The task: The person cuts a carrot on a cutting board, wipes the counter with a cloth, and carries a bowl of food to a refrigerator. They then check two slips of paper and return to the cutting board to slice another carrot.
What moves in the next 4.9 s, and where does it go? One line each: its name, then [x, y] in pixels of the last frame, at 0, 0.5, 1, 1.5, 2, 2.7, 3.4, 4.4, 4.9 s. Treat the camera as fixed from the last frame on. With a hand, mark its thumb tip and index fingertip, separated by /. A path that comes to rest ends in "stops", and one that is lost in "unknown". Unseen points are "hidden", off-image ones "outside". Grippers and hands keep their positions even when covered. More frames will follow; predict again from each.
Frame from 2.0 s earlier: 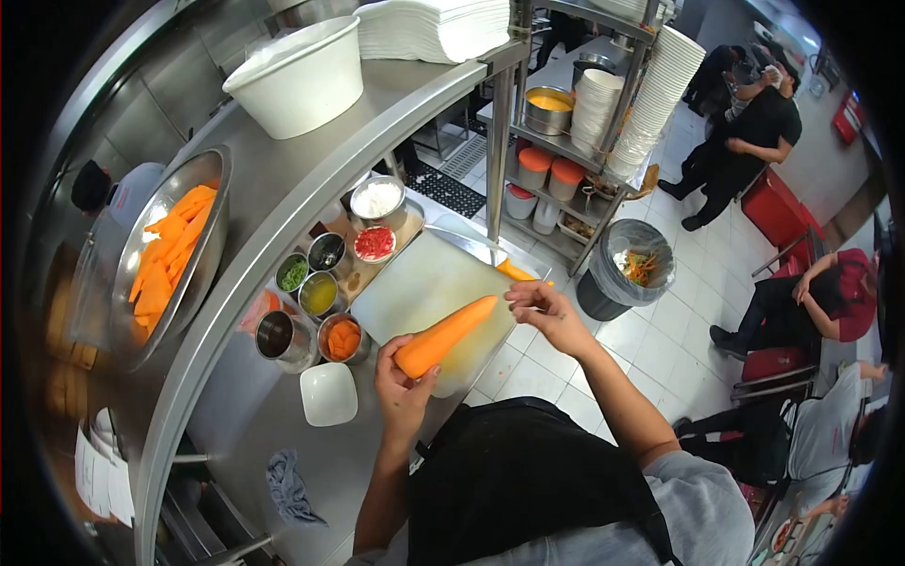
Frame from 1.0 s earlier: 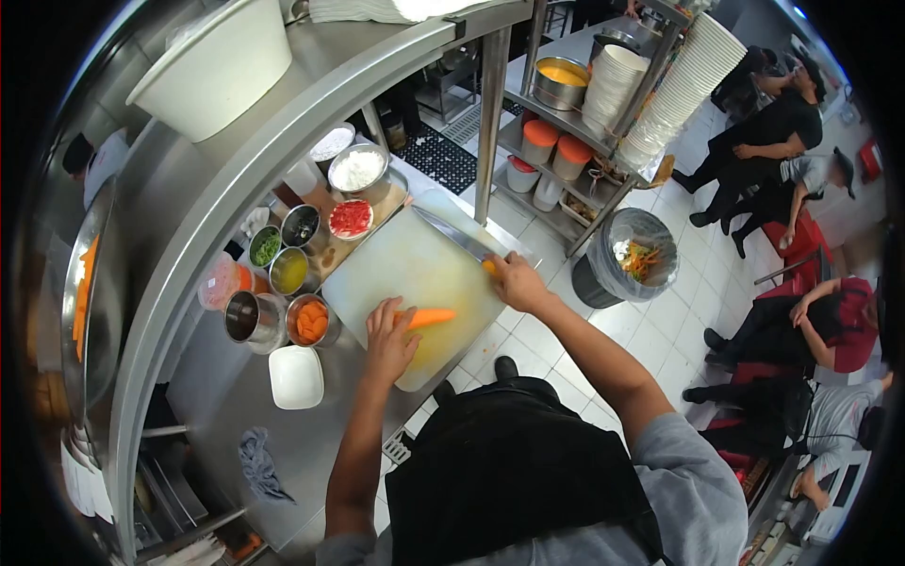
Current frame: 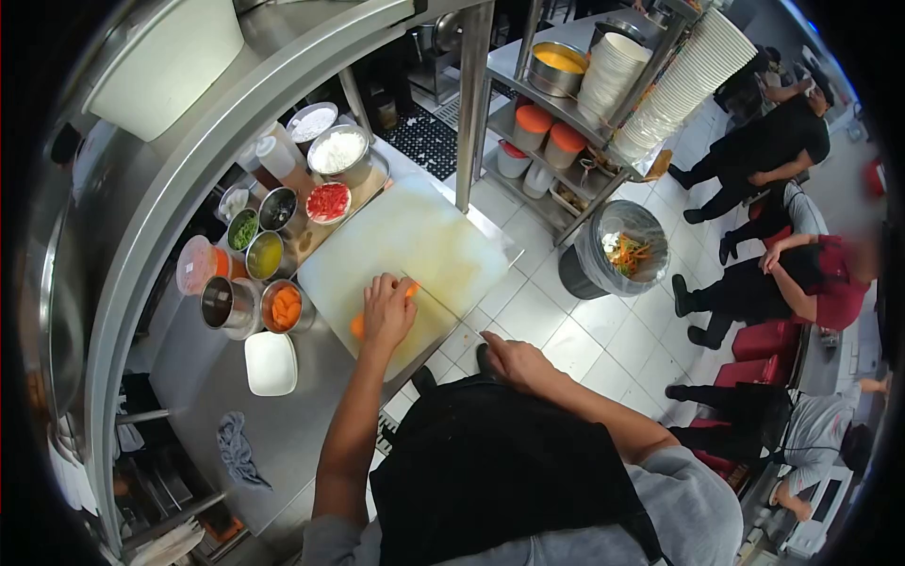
chef's knife with orange handle: [452, 313] [452, 308] [447, 307] [431, 311] [428, 313] [432, 311] [432, 306] [422, 304] [410, 282]
left hand: [406, 298]/[408, 281] [396, 313]/[386, 292] [373, 316]/[373, 292] [388, 307]/[386, 295] [388, 303]/[386, 294] [387, 303]/[386, 291] [388, 305]/[386, 288] [387, 307]/[385, 291] [390, 312]/[384, 297]
right hand: [490, 352]/[486, 331] [498, 357]/[496, 336] [488, 347]/[488, 327] [475, 341]/[480, 328] [478, 343]/[479, 330] [481, 339]/[481, 327] [484, 335]/[481, 323] [472, 336]/[469, 325] [452, 312]/[452, 301]

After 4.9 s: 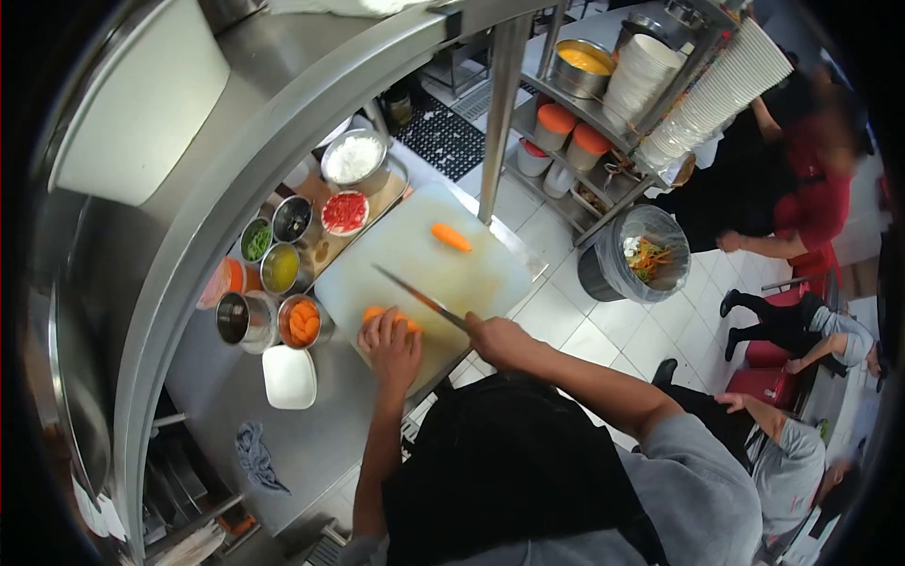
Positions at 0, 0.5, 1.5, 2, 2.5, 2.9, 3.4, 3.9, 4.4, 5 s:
large peeled carrot: [390, 320] [349, 352] [342, 365] stops
chef's knife with orange handle: [433, 304] [493, 245] [479, 303] [461, 308] [467, 317] [471, 325] [469, 323] stops
tapered carrot tip piece: [451, 238] [464, 230] [428, 299] [447, 310] stops
left hand: [411, 331]/[406, 316] [365, 355]/[359, 337] [430, 304]/[427, 295] [441, 310]/[442, 297] stops
right hand: [475, 332]/[475, 320] [519, 272]/[522, 263] [502, 334]/[509, 330] [489, 340]/[493, 331] [504, 356]/[504, 341] [502, 367]/[504, 353] stops

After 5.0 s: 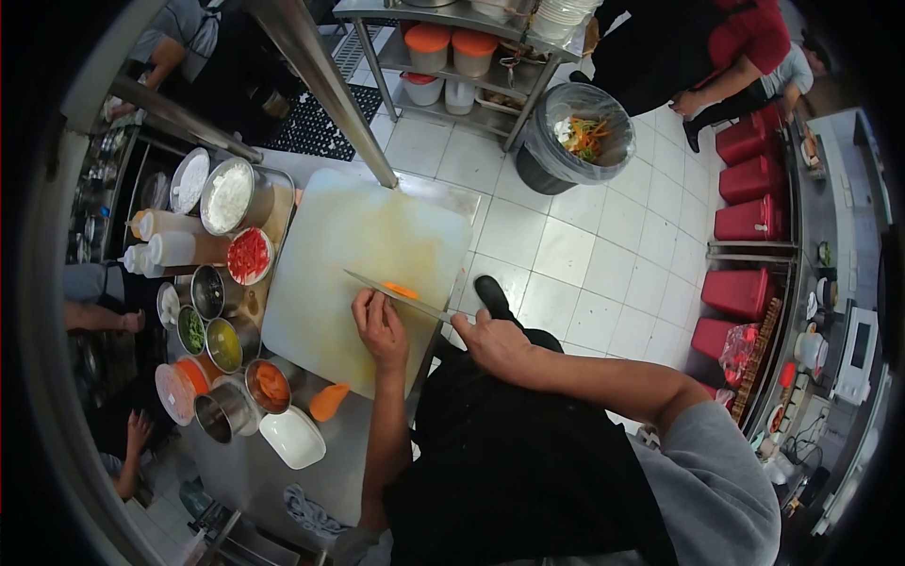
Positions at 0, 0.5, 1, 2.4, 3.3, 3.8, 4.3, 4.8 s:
chef's knife with orange handle: [414, 304] [409, 297] [434, 262] [391, 258] [388, 263] [392, 254] [390, 277] [451, 255]
tapered carrot tip piece: [394, 293] [394, 294] [396, 304] [403, 274] [403, 274] [400, 300] [418, 296] [397, 304]
left hand: [386, 298]/[384, 286] [386, 297]/[383, 287] [388, 302]/[384, 296] [402, 273]/[401, 268] [398, 275]/[399, 271] [391, 302]/[386, 279] [429, 311]/[422, 284] [401, 282]/[404, 257]
right hand: [472, 334]/[466, 320] [461, 325]/[456, 310] [481, 296]/[477, 278] [442, 281]/[444, 270] [432, 283]/[435, 271] [440, 278]/[443, 263] [452, 294]/[453, 273] [490, 285]/[494, 261]

